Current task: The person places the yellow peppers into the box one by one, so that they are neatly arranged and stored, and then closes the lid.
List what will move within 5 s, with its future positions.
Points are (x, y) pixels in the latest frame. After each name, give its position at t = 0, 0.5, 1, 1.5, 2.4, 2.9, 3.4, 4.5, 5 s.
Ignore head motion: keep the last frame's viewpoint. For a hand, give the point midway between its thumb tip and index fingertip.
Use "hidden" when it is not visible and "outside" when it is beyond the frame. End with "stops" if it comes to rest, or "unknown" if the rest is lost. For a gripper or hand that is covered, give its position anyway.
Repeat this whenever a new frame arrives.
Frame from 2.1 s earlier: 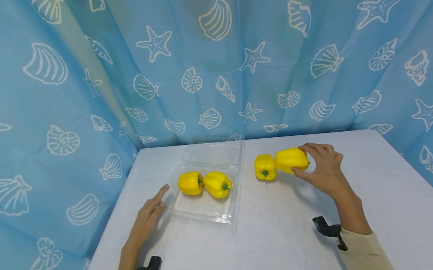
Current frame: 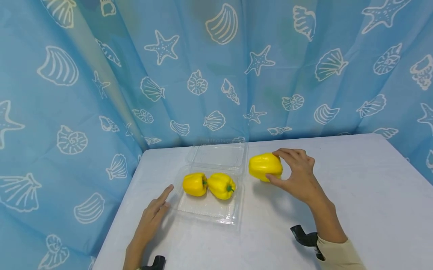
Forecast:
yellow bell pepper: (265, 167) (259, 169) (250, 170) (242, 173) (224, 178) (216, 180) (209, 181) (188, 188) (185, 192)
right hand: (271, 164) (264, 167) (256, 169) (247, 170) (231, 175) (222, 178) (216, 179) (195, 184) (191, 188)

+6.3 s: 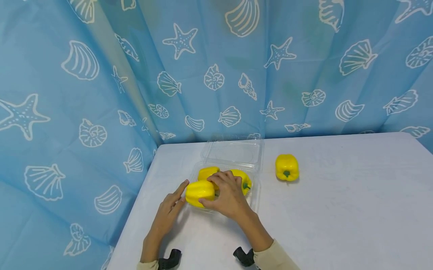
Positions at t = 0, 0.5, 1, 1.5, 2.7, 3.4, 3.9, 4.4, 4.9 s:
right hand: (208, 188) (209, 190) (209, 190) (209, 190) (244, 175) (270, 166) (285, 164) stops

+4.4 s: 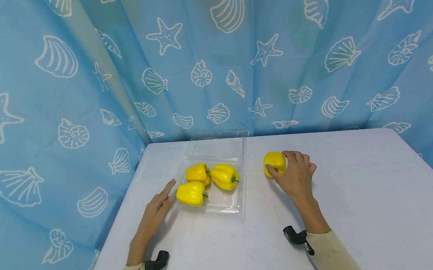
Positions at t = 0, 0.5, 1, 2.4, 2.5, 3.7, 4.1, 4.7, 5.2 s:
yellow bell pepper: (274, 164) (274, 162) (275, 161) (268, 161) (267, 161) (252, 167) (248, 169) (238, 172) (232, 177)
right hand: (276, 159) (276, 159) (277, 160) (271, 159) (270, 159) (256, 165) (252, 168) (245, 172) (238, 176)

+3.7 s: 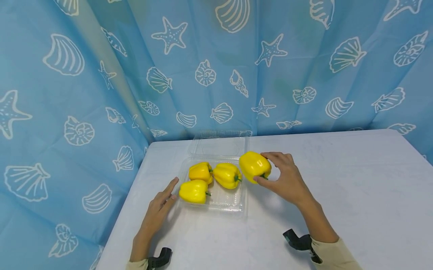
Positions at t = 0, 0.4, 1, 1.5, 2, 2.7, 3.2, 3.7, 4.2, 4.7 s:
yellow bell pepper: (255, 167) (251, 169) (242, 172) (235, 176) (229, 180) (224, 186) (222, 189) stops
right hand: (259, 165) (255, 168) (248, 171) (241, 175) (237, 179) (232, 184) (230, 187) stops

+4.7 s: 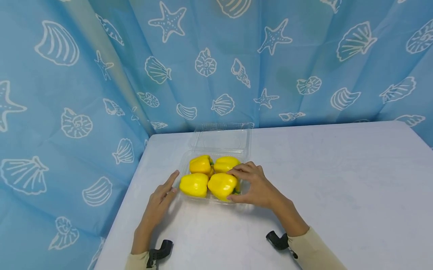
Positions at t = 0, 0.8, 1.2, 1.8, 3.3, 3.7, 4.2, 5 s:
right hand: (230, 184) (229, 186) (226, 188) (226, 186) (230, 182) (241, 163) (256, 152) (254, 142)

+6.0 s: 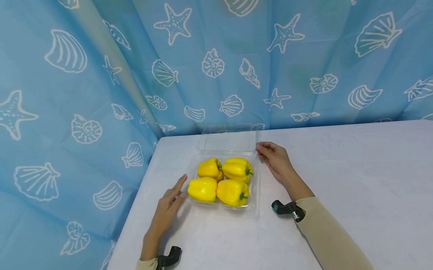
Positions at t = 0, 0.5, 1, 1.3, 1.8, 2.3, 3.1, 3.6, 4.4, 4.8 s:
clear plastic box's hinged lid: (231, 140) (230, 133) (230, 128) (229, 127) (227, 129) (224, 138) (219, 162) (219, 170) (221, 177) (221, 178)
right hand: (260, 145) (259, 143) (260, 144) (260, 144) (261, 147) (261, 153) (261, 159) (261, 160) (263, 161) (265, 167)

